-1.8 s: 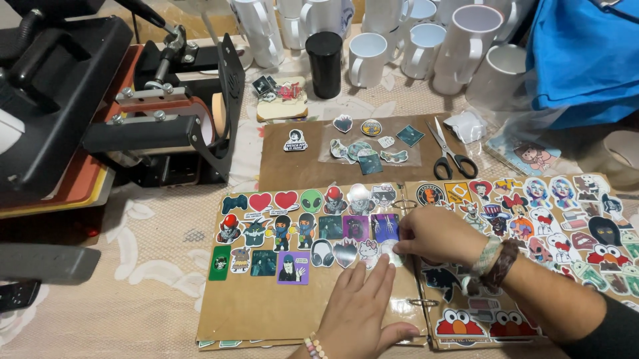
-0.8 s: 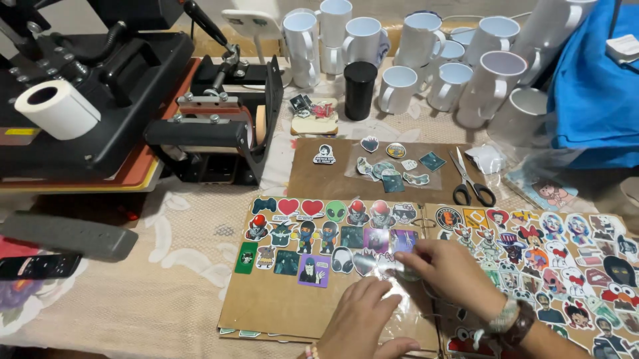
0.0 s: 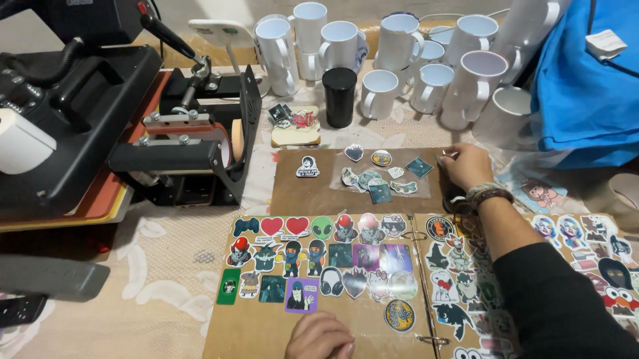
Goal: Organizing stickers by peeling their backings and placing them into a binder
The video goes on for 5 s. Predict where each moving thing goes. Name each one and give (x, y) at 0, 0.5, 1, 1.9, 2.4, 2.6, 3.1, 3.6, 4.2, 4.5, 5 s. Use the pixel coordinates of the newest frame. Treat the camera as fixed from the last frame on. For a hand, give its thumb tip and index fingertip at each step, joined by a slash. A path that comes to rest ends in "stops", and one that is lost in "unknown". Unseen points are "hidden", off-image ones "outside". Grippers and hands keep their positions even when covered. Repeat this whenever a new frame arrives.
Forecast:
sticker of a pale figure with a hat: (349, 177) (349, 177) (349, 177) (349, 177) (358, 172) (372, 171) outside outside outside stops
left hand: (354, 339)/(352, 340) (357, 337)/(354, 339) (353, 334)/(352, 340) (349, 331)/(349, 337) (349, 333)/(349, 336) (351, 336)/(350, 336) outside outside outside outside outside
right hand: (442, 158)/(446, 153) (444, 152)/(445, 153) (389, 171)/(387, 151) (358, 176)/(354, 148) (356, 170)/(353, 157) (372, 168)/(370, 150) outside outside outside outside outside

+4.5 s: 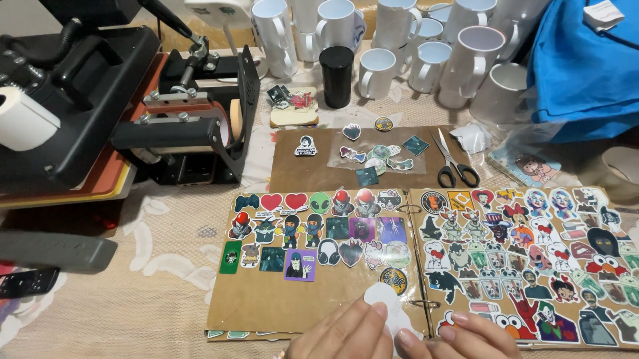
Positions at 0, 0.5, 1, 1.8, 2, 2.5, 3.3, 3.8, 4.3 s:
sticker of a pale figure with a hat: (389, 317) (391, 318) (384, 297) (293, 273) (242, 293) (229, 294) (227, 295) stops
left hand: (386, 325)/(387, 323) (389, 326)/(389, 318) (377, 298)/(377, 295) (261, 335)/(253, 338) (241, 341)/(217, 324) (237, 340)/(219, 316) (249, 338)/(227, 320) (253, 336)/(234, 296) (200, 213)/(210, 207)
right hand: (404, 327)/(429, 341) (402, 318)/(421, 338) (392, 303)/(387, 278) (301, 257)/(305, 262) (250, 276)/(254, 274) (236, 280)/(241, 281) (240, 279)/(240, 274) (275, 287)/(274, 276) (461, 258)/(452, 247)

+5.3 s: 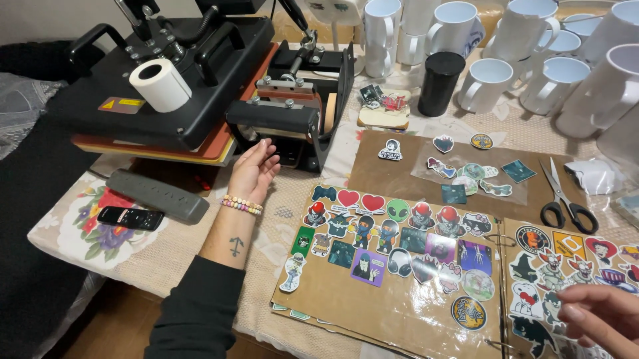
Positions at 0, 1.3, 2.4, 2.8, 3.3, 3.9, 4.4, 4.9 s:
strip of clear tape: (272, 139) (501, 305) (530, 348) (524, 346) (523, 345) (517, 343) (519, 342) (514, 342)
left hand: (265, 142)/(268, 142) (485, 297)/(466, 294) (499, 341)/outside outside (509, 343)/outside (523, 356)/outside stops
right hand: (566, 314)/(556, 293) (520, 322)/(524, 284) (579, 358)/(564, 358) (567, 355)/outside (563, 353)/(552, 356) (550, 349)/outside (561, 350)/(549, 358) (548, 348)/(537, 356)

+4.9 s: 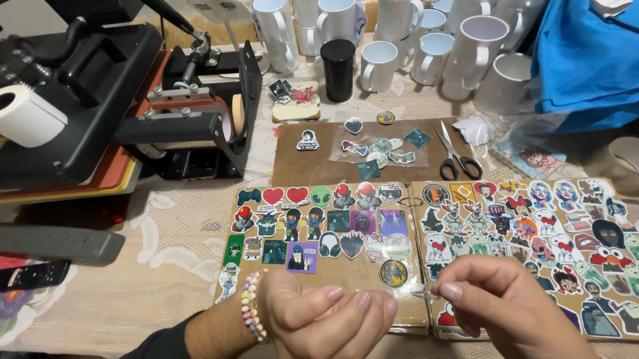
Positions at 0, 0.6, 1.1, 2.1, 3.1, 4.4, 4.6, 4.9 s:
strip of clear tape: (407, 292) (405, 271) (401, 259) (401, 261) (413, 257) (405, 259) (400, 258) (392, 250)
left hand: (392, 303)/(392, 307) (389, 268)/(387, 233) (388, 260)/(389, 228) (372, 252)/(380, 230) (394, 262)/(392, 258) (391, 264)/(392, 261) (383, 260)/(387, 253) (375, 257)/(373, 232)
right hand: (444, 287)/(438, 297) (422, 287)/(426, 268) (414, 263)/(418, 262) (427, 271)/(437, 265) (437, 256)/(430, 245) (476, 261)/(445, 201) (465, 169)/(460, 157) (448, 171)/(456, 158)

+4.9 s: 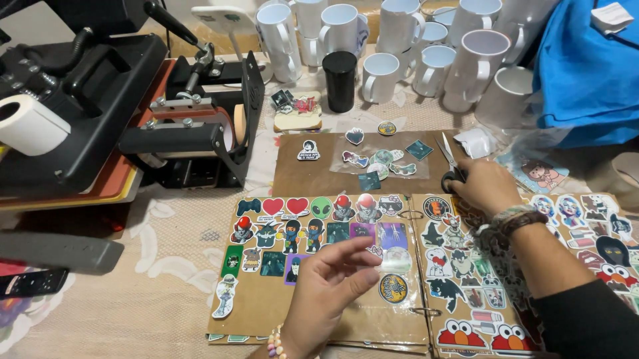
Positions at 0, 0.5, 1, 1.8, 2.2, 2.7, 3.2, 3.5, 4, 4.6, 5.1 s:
black-handled scissors: (454, 168) (463, 145) (414, 309) (414, 300) (402, 300) (471, 197) (474, 184) stops
sticker of a red-haired figure in blue: (354, 160) (354, 160) (354, 160) (354, 160) (354, 160) (354, 160) (354, 160) (350, 155) (359, 163) (386, 297) (379, 314)
strip of clear tape: (391, 265) (389, 260) (393, 265) (385, 264) (371, 258) (326, 261) (301, 267) (298, 269) (296, 274) hidden hidden
left hand: (375, 273)/(372, 246) (371, 265)/(378, 256) (375, 261)/(386, 259) (358, 265)/(378, 250) (376, 276)/(381, 262) (328, 272)/(318, 254) (303, 276)/(298, 259) (296, 278)/(297, 261) (301, 283)/(289, 263) (356, 329)/(364, 315) (372, 325)/(377, 322)
right hand: (450, 183)/(457, 170) (459, 166)/(465, 150) outside/(404, 331) (388, 323)/(404, 317) (405, 302)/(409, 290) (469, 224)/(472, 194) (370, 173)/(370, 162) (353, 163)/(350, 154) (364, 161)/(369, 162) (430, 332)/(406, 308) (393, 332)/(404, 322)

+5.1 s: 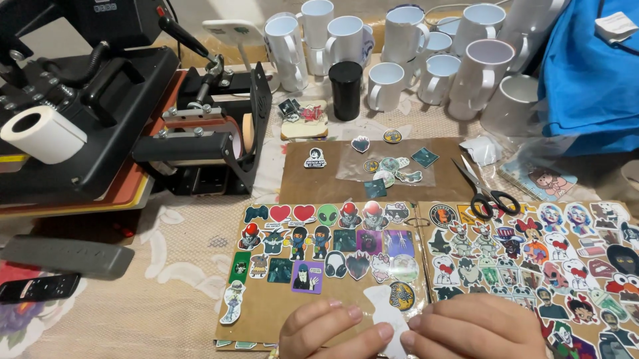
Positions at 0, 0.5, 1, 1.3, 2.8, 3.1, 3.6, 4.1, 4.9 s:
black-handled scissors: (483, 192) (483, 192) (483, 192) (483, 192) (483, 192) (483, 192) (483, 192) (481, 195) (449, 277)
sticker of a red-haired figure in blue: (387, 321) (385, 321) (384, 341) (338, 310) (238, 286) (232, 288) (234, 298) (241, 298) (252, 298)
left hand: (380, 332)/(386, 329) (366, 349)/(374, 335) (366, 323)/(357, 314) (336, 316)/(294, 259) (277, 340)/(230, 308) (279, 339)/(228, 305) (265, 336)/(230, 296) (276, 288)/(279, 275) (387, 298)/(393, 289)
right hand: (401, 340)/(412, 330) (401, 338)/(412, 331) (413, 354)/(400, 344) (394, 313)/(394, 297) (255, 280)/(261, 285) (258, 285)/(259, 278) (263, 280)/(265, 260) (486, 211)/(493, 193) (420, 311)/(428, 282)

